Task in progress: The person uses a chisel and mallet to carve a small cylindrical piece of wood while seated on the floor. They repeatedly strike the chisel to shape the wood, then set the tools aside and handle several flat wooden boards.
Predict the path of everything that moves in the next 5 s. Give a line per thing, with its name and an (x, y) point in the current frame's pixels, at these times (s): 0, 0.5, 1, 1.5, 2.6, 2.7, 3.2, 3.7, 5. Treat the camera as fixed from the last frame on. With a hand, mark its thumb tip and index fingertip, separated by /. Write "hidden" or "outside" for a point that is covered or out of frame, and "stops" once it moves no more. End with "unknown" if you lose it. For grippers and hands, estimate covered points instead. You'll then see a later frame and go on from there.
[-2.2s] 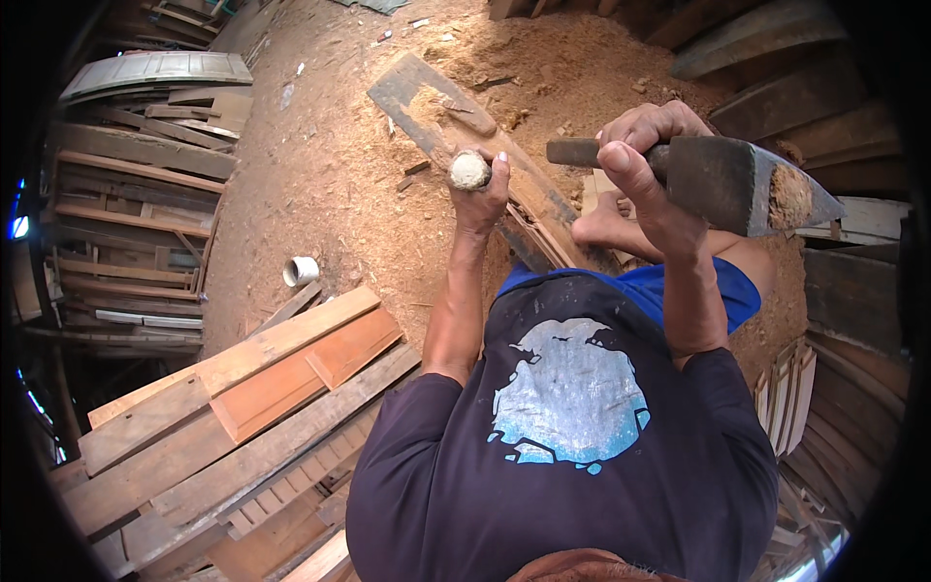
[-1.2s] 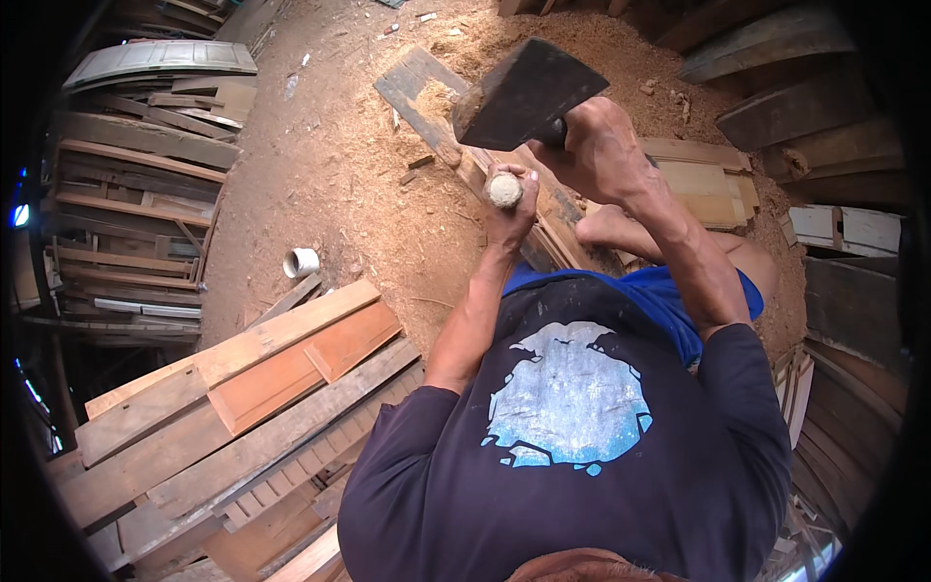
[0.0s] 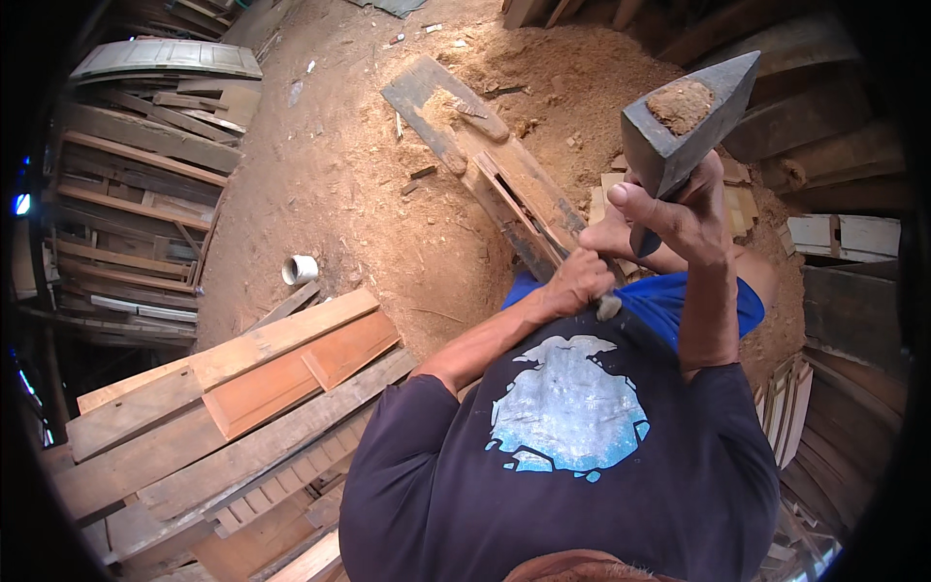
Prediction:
chisel with a worn pale handle end: (602, 300) (485, 173) (487, 171) (480, 186) (581, 292) (576, 282) (521, 183) (640, 203) (630, 204)
dark-handled axe used as a mallet: (672, 145) (704, 174) (685, 135) (664, 143) (599, 173) (611, 167) (640, 182) (680, 190) (661, 170)
left hand: (608, 286)/(603, 285) (521, 155)/(513, 155) (517, 158)/(511, 154) (508, 170)/(502, 168) (588, 282)/(588, 280) (585, 271)/(583, 269) (552, 161)/(544, 157) (664, 264)/(665, 256) (410, 445)/(790, 467)
right hand: (612, 191)/(626, 169) (637, 203)/(646, 176) (620, 162)/(638, 158) (585, 186)/(610, 158) (586, 212)/(584, 192) (594, 216)/(587, 194) (598, 219)/(600, 193) (651, 203)/(655, 210) (636, 192)/(641, 191)

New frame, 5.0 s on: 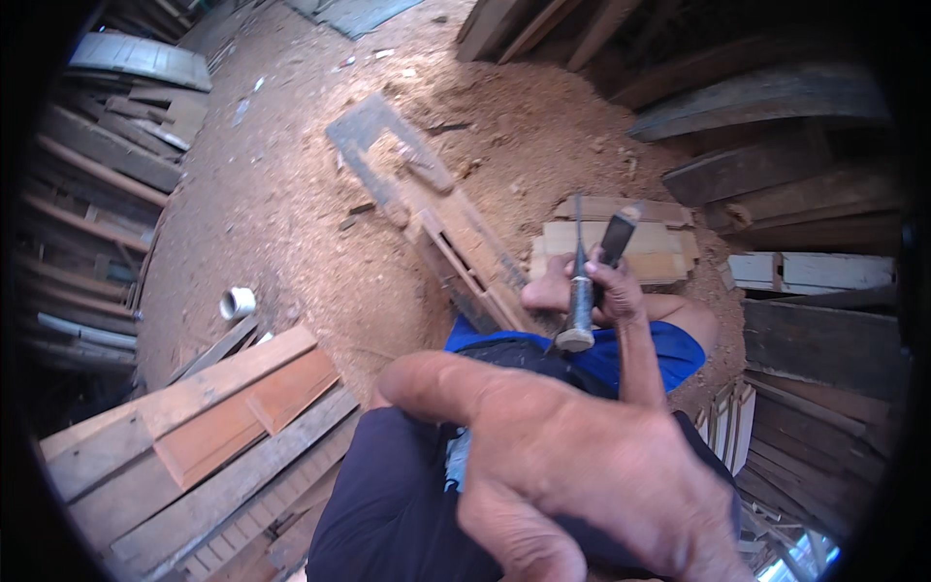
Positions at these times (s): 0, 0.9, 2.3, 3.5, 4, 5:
chisel with a worn pale handle end: (580, 276) (582, 278) (427, 218) (438, 228) (437, 225) (478, 270)
dark-handled axe used as a mallet: (615, 243) (614, 240) (538, 186) (422, 91) (406, 102) (570, 171)
left hand: outside (423, 350)/(427, 360) (431, 194)/(419, 185) (445, 196)/(437, 190) (439, 192)/(434, 186) (507, 269)/(505, 253)
right hand: (588, 265)/(593, 262) (589, 260)/(593, 263) (511, 208)/(519, 217) (420, 94)/(432, 86) (423, 138)/(441, 127) (531, 220)/(539, 195)

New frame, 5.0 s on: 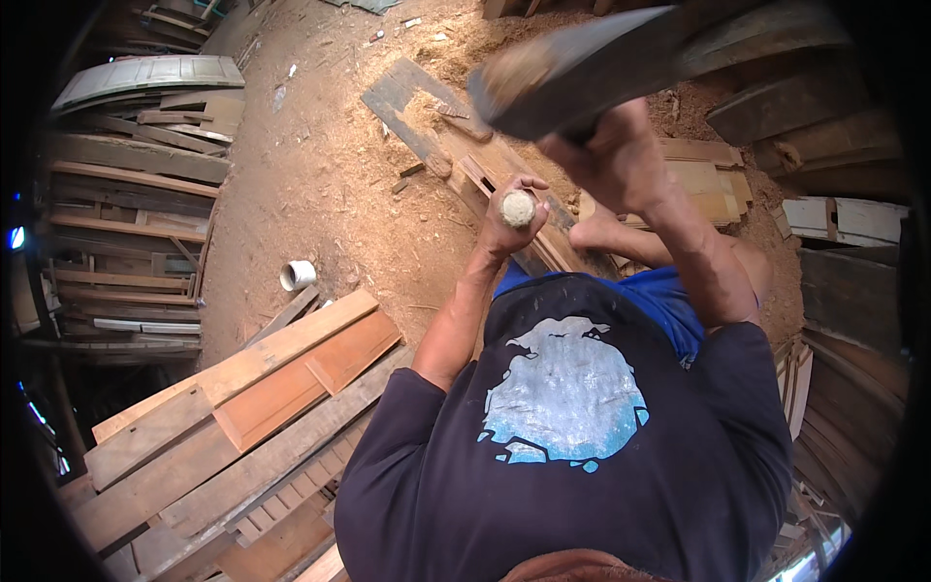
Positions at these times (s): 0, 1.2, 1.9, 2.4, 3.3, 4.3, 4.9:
chisel with a worn pale handle end: (516, 210) (475, 190) (510, 224) (550, 253) (587, 208) (682, 206) (664, 201)
dark-handled axe used as a mallet: (567, 84) (661, 183) (658, 171) (667, 194) (663, 194) (687, 232) (680, 226)
long grooved wooden beam with mortises: (550, 244) (550, 244) (550, 244) (550, 244) (550, 244) (533, 249) (530, 243)
left hand: (545, 206)/(542, 191) (503, 172)/(497, 162) (537, 214)/(536, 201) (573, 247)/(575, 231) (635, 252)/(653, 232) (504, 222)/(521, 196) (507, 211)/(515, 205)
right hand: (537, 136)/(541, 112) (622, 215)/(633, 214) (595, 209)/(604, 185) (632, 228)/(633, 208) (639, 223)/(640, 216) (696, 206)/(690, 207) (685, 204)/(681, 205)

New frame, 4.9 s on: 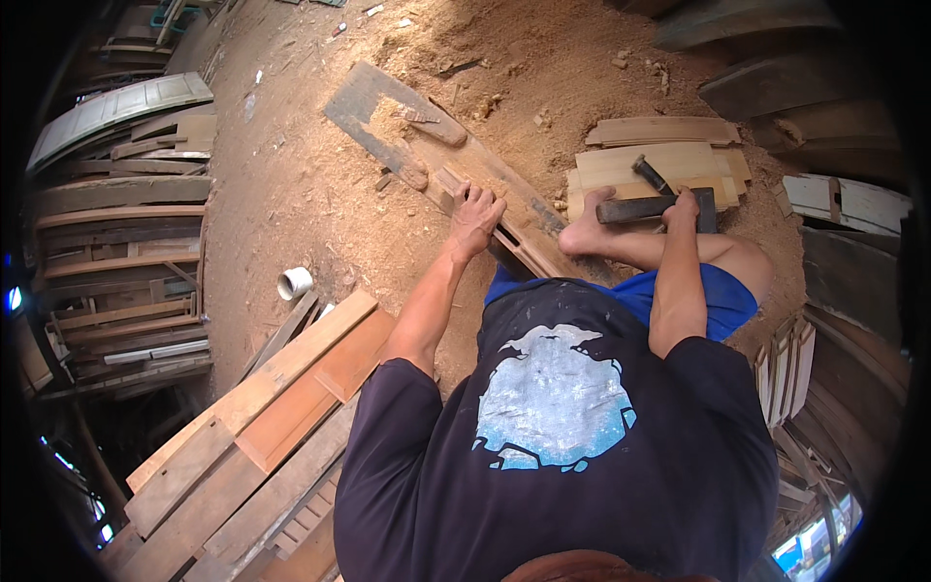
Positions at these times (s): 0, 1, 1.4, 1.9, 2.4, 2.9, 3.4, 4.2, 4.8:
dark-handled axe used as a mallet: (676, 208) (622, 198) (597, 260) (596, 355) (640, 490) (565, 512) (515, 473) (491, 425) (481, 407)
long grooved wooden beam with mortises: (521, 244) (548, 255) (600, 316) (647, 372) (657, 375) (618, 433) (561, 391) (572, 386) (578, 393)
left hand: (493, 216)/(500, 208) (501, 216)/(509, 209) (500, 215)/(509, 202) (500, 220)/(504, 198) (495, 210)/(506, 178) (453, 267)/(444, 276) (447, 288)/(438, 297) (451, 293)/(443, 303) (458, 300)/(444, 308)
right hand: (681, 185)/(676, 186) (643, 194)/(647, 191) (615, 225)/(621, 222) (558, 210)/(584, 197) (608, 327)/(629, 322) (562, 433)/(563, 425) (514, 418)/(526, 415) (489, 389)/(497, 393) (483, 377)/(491, 377)

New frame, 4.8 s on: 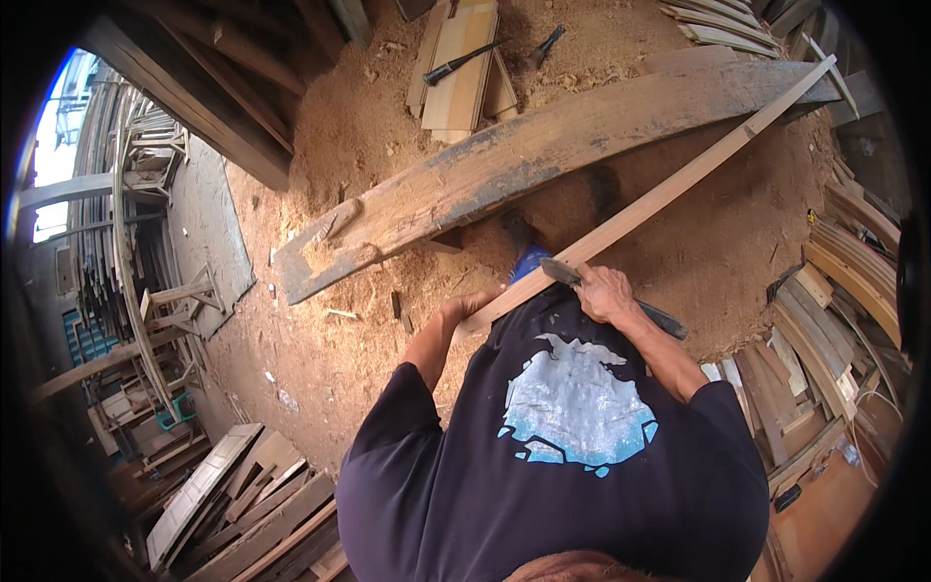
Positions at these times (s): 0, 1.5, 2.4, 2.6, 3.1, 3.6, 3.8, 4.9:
chisel with a worn pale handle end: (463, 61) (463, 61) (463, 61) (463, 61) (465, 67) (557, 67) (566, 58) (566, 58)
dark-handled axe used as a mallet: (573, 279) (590, 171) (568, 85) (585, 79) stops
long grooved wooden beam with mortises: (655, 201) (588, 123) (580, 135) (590, 123) (578, 131) stops
wide pale wooden board with tenons: (460, 70) (460, 70) (460, 70) (460, 70) (460, 70) (460, 70) (460, 70) outside
left hand: (506, 287)/(515, 309) (424, 212)/(417, 198) (438, 222)/(420, 203) (434, 220)/(420, 203) (426, 220)/(421, 208) (429, 224)/(424, 211) (427, 224)/(422, 211) (389, 93)/(337, 83)
right hand: (577, 286)/(583, 278) (575, 185)/(581, 193) (563, 92)/(572, 93) (581, 86)/(587, 82) (500, 71)/(492, 65) (574, 62)/(572, 56) (513, 78)/(520, 76) outside

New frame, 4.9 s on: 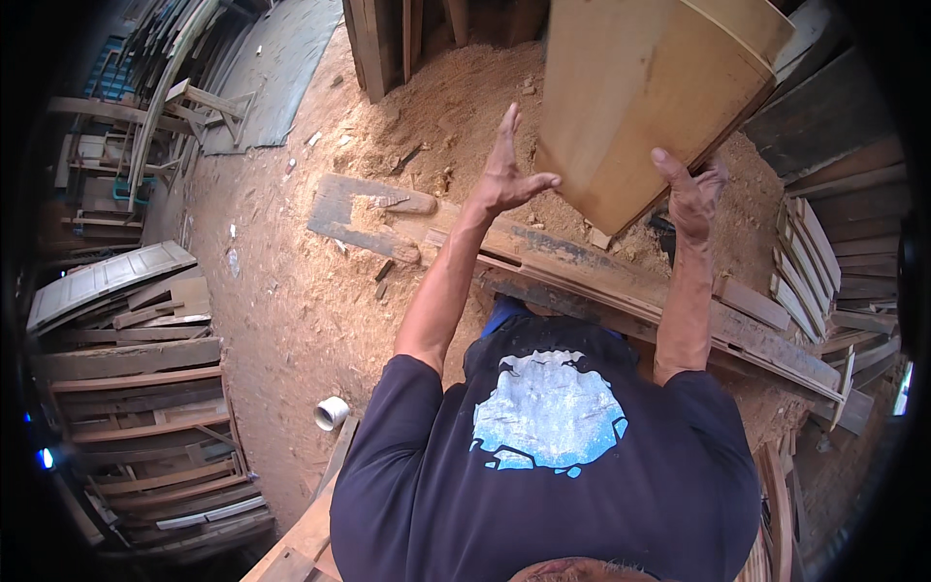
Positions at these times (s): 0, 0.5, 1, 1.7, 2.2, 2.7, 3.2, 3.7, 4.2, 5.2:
wide pale wooden board with tenons: (647, 102) (528, 128) (467, 157) (453, 155) (485, 184) (498, 189) (484, 194) (485, 189) (493, 170) (477, 167)
left hand: (554, 179)/(523, 119) (457, 197)/(454, 149) (436, 210)/(436, 170) (430, 205)/(431, 170) (457, 235)/(455, 202) (450, 244)/(454, 230) stops
right hand: (654, 156)/(666, 125) (542, 198)/(550, 173) (486, 186)/(493, 166) (470, 182)/(478, 156) (500, 233)/(501, 212) (515, 272)/(514, 248) (517, 271)/(523, 251) (517, 269)/(518, 252) (517, 266)/(522, 248) (504, 237)/(509, 209)

